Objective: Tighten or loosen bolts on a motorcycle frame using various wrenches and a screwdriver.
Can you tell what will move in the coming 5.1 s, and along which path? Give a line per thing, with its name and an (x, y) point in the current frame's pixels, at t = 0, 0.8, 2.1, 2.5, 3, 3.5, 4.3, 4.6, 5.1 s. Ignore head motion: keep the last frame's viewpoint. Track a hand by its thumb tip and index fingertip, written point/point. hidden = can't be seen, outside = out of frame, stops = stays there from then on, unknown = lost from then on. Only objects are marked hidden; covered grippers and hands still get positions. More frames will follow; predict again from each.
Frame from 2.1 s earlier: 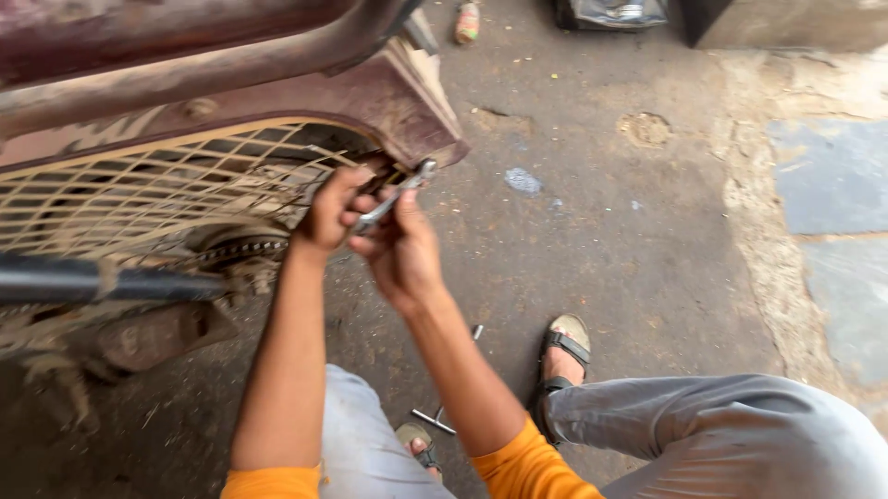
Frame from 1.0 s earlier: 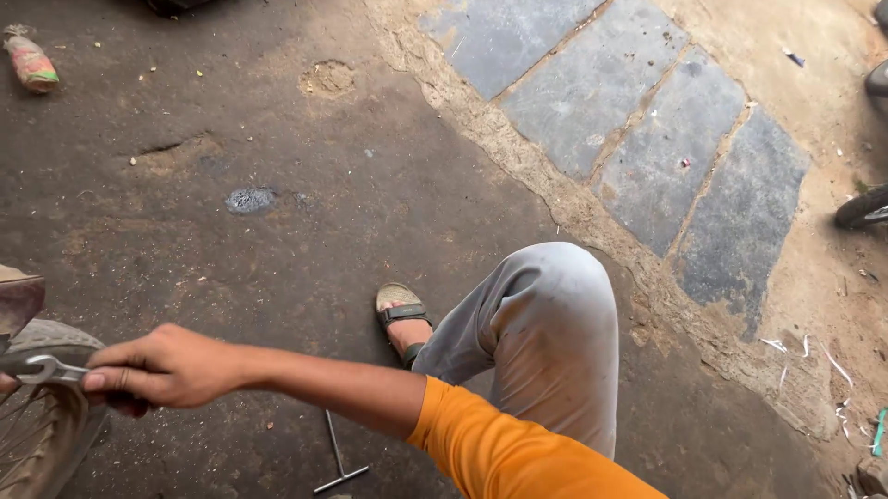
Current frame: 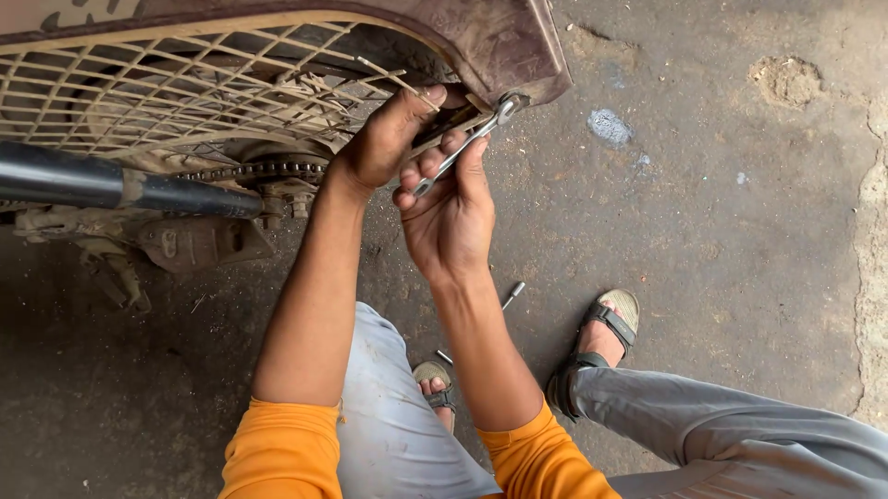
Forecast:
silver open-end wrench: (458, 150) (477, 138) (533, 123) (508, 170) (459, 146) (500, 137) (506, 139) (510, 148) (526, 137)
bolt with washer: (512, 103) (538, 128) (503, 110) (500, 113) (517, 112) (516, 111) (507, 106) (507, 106) (512, 111)
left hand: (440, 89)/(451, 140) (411, 89)/(431, 123) (464, 165)/(475, 127) (452, 172)/(459, 156) (427, 117)/(460, 148) (468, 128)/(462, 157) (465, 148)/(465, 154) (467, 171)/(467, 148) (476, 180)/(480, 152)
right hand: (489, 145)/(450, 148) (511, 138)/(471, 131) (539, 147)/(569, 154) (507, 174)/(484, 186) (492, 138)/(449, 144) (501, 144)/(466, 171) (507, 152)/(485, 177) (512, 160)/(488, 171) (521, 145)/(517, 165)

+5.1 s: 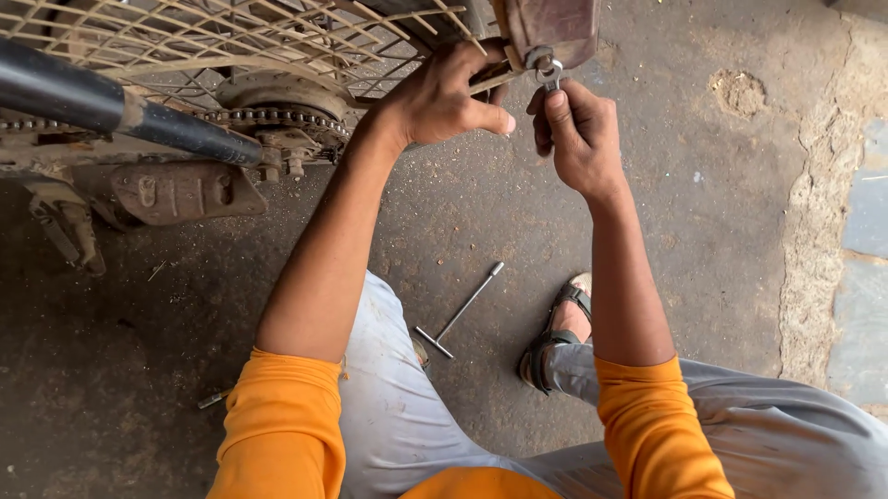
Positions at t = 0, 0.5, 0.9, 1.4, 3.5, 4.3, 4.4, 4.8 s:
silver open-end wrench: (554, 85) (556, 72) (550, 74) (546, 80) (484, 233) stops
steel T-handle socket wrench: (468, 304) (468, 304) (468, 304) (468, 304) (485, 288) (498, 270) (509, 268) (574, 219)
bolt with washer: (541, 58) (541, 51) (532, 54) (535, 58) (513, 50) stops
left hand: (502, 125)/(503, 100) (511, 115)/(503, 87) (522, 83)/(499, 86) (520, 105)/(496, 97) (493, 53)/(504, 64) (496, 31)/(502, 20) stops
right hand: (551, 91)/(535, 116) (548, 80)/(558, 112) (548, 88)/(565, 100) (548, 82)/(557, 68) (449, 313)/(457, 321) (528, 273)/(518, 282) (545, 279)/(532, 277) (617, 303)/(603, 268)

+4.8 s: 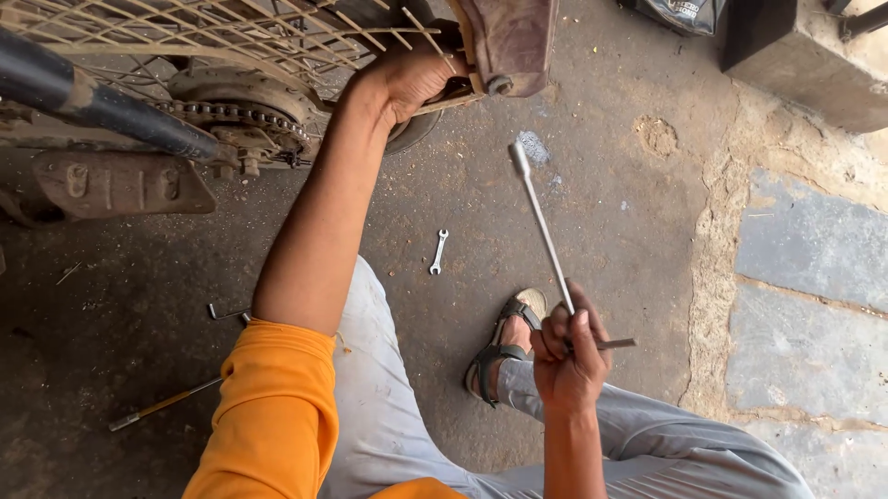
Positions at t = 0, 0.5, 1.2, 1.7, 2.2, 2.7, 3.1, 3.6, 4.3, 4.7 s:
steel T-handle socket wrench: (545, 238) (539, 204) (533, 201) (533, 199) (532, 198) (517, 212) (561, 194) (543, 206) stops
bolt with washer: (499, 86) (499, 86) (508, 89) (519, 91) (515, 93) (528, 99) (529, 88) (534, 93) (538, 95) (539, 98)
left hand: (486, 80)/(490, 69) (483, 94)/(486, 85) (487, 87)/(491, 75) (483, 122)/(462, 121) (512, 112)/(457, 126) (510, 116)/(464, 128) (516, 108)/(475, 120) (506, 111)/(489, 104) (565, 63)/(515, 95) (562, 66)/(516, 100)
right hand: (577, 314)/(565, 285) (574, 292)/(569, 261) (579, 290)/(551, 251) (565, 289)/(537, 253) (567, 290)/(543, 256) (512, 294)/(521, 261) (610, 277)/(580, 247) (576, 296)/(548, 257) (564, 289)/(558, 256) (560, 292)/(559, 260)

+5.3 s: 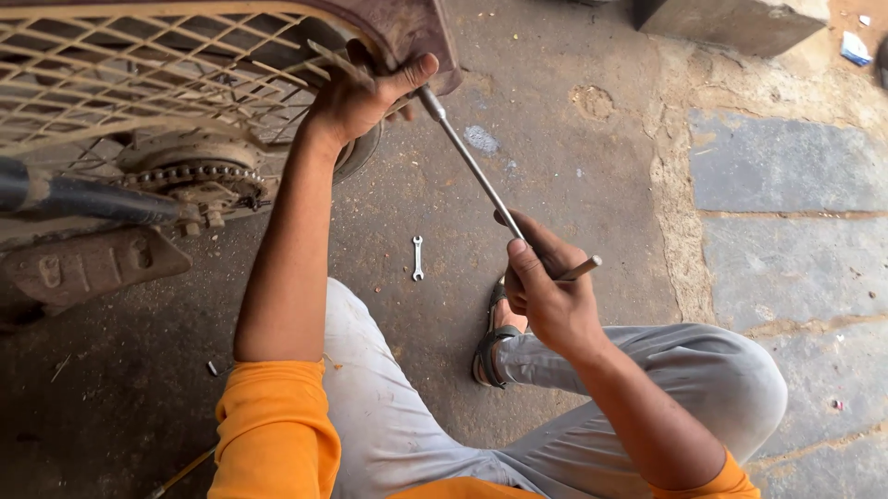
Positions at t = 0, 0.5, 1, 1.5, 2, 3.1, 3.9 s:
steel T-handle socket wrench: (481, 177) (480, 195) (487, 192) (481, 230) (457, 329) (409, 377) (420, 364)
small wrench with yellow band: hidden (398, 206) (381, 233) (366, 255) stops
bolt with washer: (420, 90) (412, 109) (408, 108) (409, 94) stops
left hand: (430, 65)/(407, 96) (411, 189)/(402, 201) (427, 224)/(404, 216) (405, 196)/(387, 194) (420, 133)/(396, 109) (383, 151)/(397, 161) (394, 172)/(384, 164)
right hand: (520, 244)/(501, 215) (495, 251)/(484, 222) (473, 269)/(476, 224) (507, 296)/(501, 272) (457, 330)/(463, 351) (444, 343)/(457, 341) (421, 286)/(436, 282)

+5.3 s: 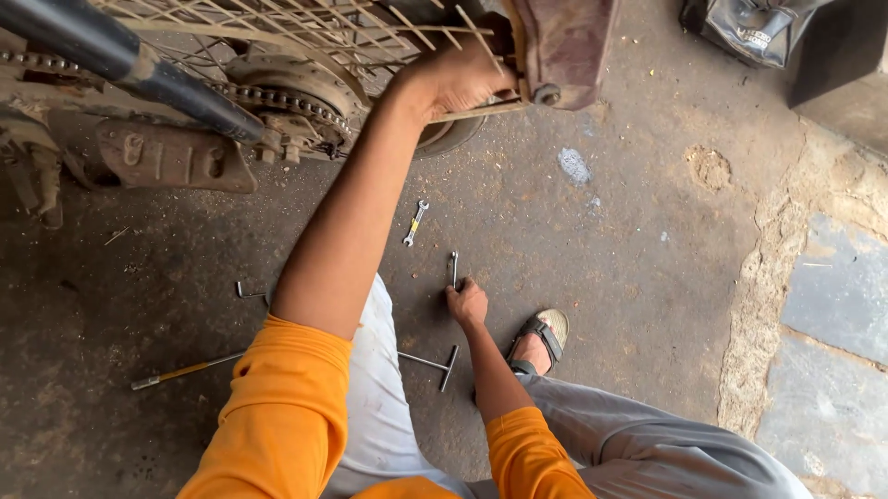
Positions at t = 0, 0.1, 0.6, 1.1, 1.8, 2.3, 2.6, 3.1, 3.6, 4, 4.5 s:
silver open-end wrench: (454, 272) (454, 271) (450, 271) (450, 271) (450, 267) (451, 267) (451, 268) (451, 263) (549, 178) (609, 178) (580, 152)
bolt with washer: (547, 96) (547, 96) (547, 96) (547, 96) (547, 96) (547, 96) (547, 96) (547, 96) (547, 96) (547, 96) (575, 112)
left hand: (519, 89)/(519, 81) (534, 97)/(537, 80) (537, 91)/(542, 76) (536, 94)/(539, 76) (521, 102)/(528, 92) (515, 97)/(519, 83) (515, 89)/(521, 81) (521, 96)/(526, 92) (522, 110)/(524, 105) (521, 104)/(525, 97) (523, 111)/(533, 93)
right hand: (448, 286)/(459, 287) (449, 286)/(460, 288) (448, 287)/(458, 290) (446, 287)/(456, 289) (442, 286)/(452, 288) (440, 285)/(450, 288) (440, 286)/(450, 289) (440, 278)/(442, 281) (515, 198)/(508, 192) (537, 186)/(537, 190) (535, 111)/(573, 102)

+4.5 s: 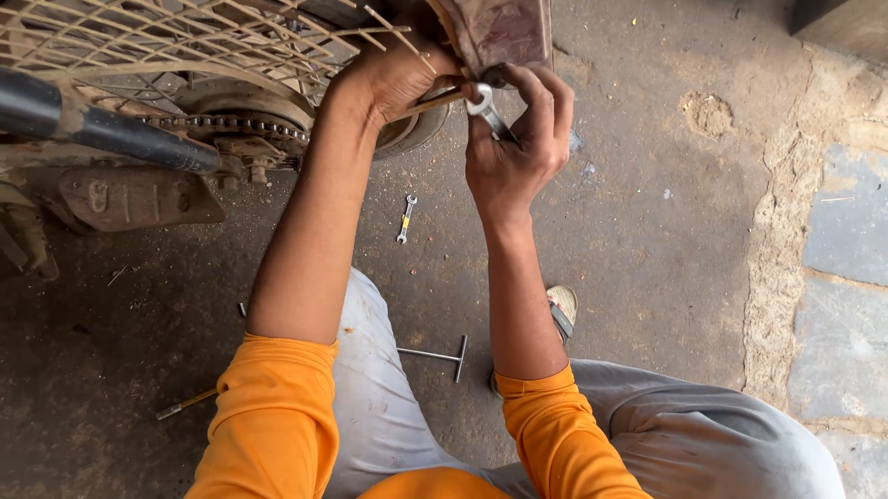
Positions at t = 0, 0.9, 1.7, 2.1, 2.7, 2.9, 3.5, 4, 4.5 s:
silver open-end wrench: (495, 122) (493, 130) (488, 133) (485, 129) (565, 132) (542, 132) (531, 120) (544, 120) (550, 125)
bolt with washer: (495, 75) (498, 76) (506, 84) (511, 80) (534, 88) (535, 91) (509, 91) (519, 87) (518, 96)
left hand: (474, 80)/(481, 59) (475, 73)/(481, 60) (472, 75)/(477, 71) (478, 76)/(484, 72) (513, 83)/(518, 62) (515, 85)/(522, 67) (489, 83)/(494, 81) (509, 91)/(505, 81) (504, 103)/(493, 89)
right hand: (477, 80)/(515, 61) (483, 96)/(497, 77) (496, 91)/(519, 86) (500, 94)/(508, 100) (546, 106)/(570, 84) (530, 102)/(558, 80) (505, 93)/(528, 89) (534, 84)/(540, 80) (554, 125)/(548, 115)

